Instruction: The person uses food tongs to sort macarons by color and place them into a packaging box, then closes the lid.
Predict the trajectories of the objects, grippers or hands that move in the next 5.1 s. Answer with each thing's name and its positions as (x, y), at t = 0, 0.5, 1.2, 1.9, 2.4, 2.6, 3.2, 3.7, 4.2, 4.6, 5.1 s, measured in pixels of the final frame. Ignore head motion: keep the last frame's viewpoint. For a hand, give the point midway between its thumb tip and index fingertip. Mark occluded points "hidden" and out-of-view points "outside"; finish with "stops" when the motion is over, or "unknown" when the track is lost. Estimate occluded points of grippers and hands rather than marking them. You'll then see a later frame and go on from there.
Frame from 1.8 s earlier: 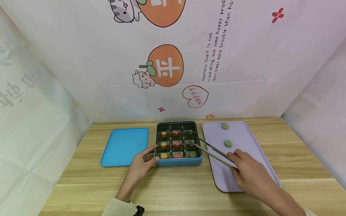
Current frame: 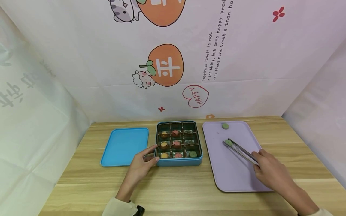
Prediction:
metal food tongs: (246, 154) (242, 152) (226, 147) (211, 147) (209, 147) (209, 147) (211, 144) (224, 137) (235, 136) (238, 135) (238, 133)
green macaron: (229, 143) (224, 140) (208, 134) (192, 136) (191, 136) (191, 138) (191, 142) stops
right hand: (257, 160) (252, 158) (236, 152) (221, 151) (220, 151) (220, 151) (223, 148) (235, 143) (245, 143) (249, 142) (250, 142)

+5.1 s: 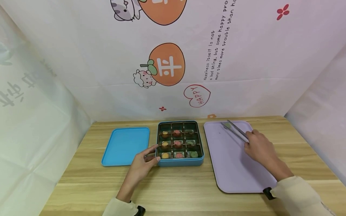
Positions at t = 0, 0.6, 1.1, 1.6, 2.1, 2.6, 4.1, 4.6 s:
metal food tongs: (240, 133) (240, 134) (240, 134) (239, 134) (232, 134) (219, 135) (205, 136) (207, 135)
green macaron: (227, 125) (227, 125) (227, 125) (225, 123) (216, 122) (202, 123) (191, 132) (191, 132)
right hand: (252, 143) (252, 144) (252, 144) (250, 142) (243, 139) (231, 140) (217, 141) (219, 140)

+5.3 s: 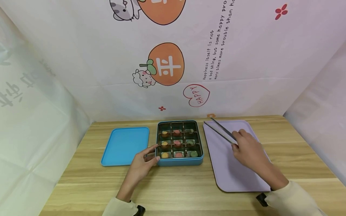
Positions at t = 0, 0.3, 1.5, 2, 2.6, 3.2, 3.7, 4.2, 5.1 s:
metal food tongs: (225, 134) (242, 136) (281, 150) (281, 150) (282, 156) (282, 159) stops
left hand: (162, 151) (162, 151) (162, 151) (162, 151) (160, 153) (148, 156) (130, 163) (116, 163) (116, 162)
right hand: (236, 140) (253, 143) (293, 156) (292, 158) (282, 155) (202, 157) (156, 170) (138, 163) (139, 159)

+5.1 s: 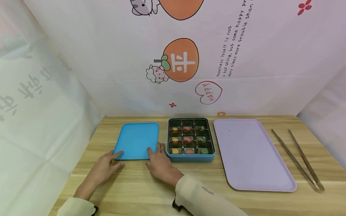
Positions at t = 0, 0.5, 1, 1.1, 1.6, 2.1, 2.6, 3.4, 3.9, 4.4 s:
blue square box lid: (137, 141) (136, 142) (135, 142) (135, 142) (133, 143) (131, 144) (136, 142) (162, 139) (185, 129) (199, 122)
left hand: (128, 157) (122, 157) (119, 159) (119, 159) (115, 155) (113, 157) (117, 156) (137, 145) (160, 134) (171, 126)
right hand: (150, 155) (151, 154) (153, 153) (153, 153) (154, 149) (155, 144) (163, 142) (191, 137) (216, 128) (224, 121)

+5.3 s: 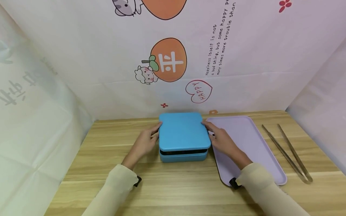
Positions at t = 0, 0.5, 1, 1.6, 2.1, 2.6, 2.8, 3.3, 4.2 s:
left hand: (164, 127) (163, 132) (162, 135) (169, 148) (170, 145) (182, 130) stops
right hand: (208, 128) (207, 130) (210, 133) (206, 147) (205, 144) (189, 132) (187, 130) stops

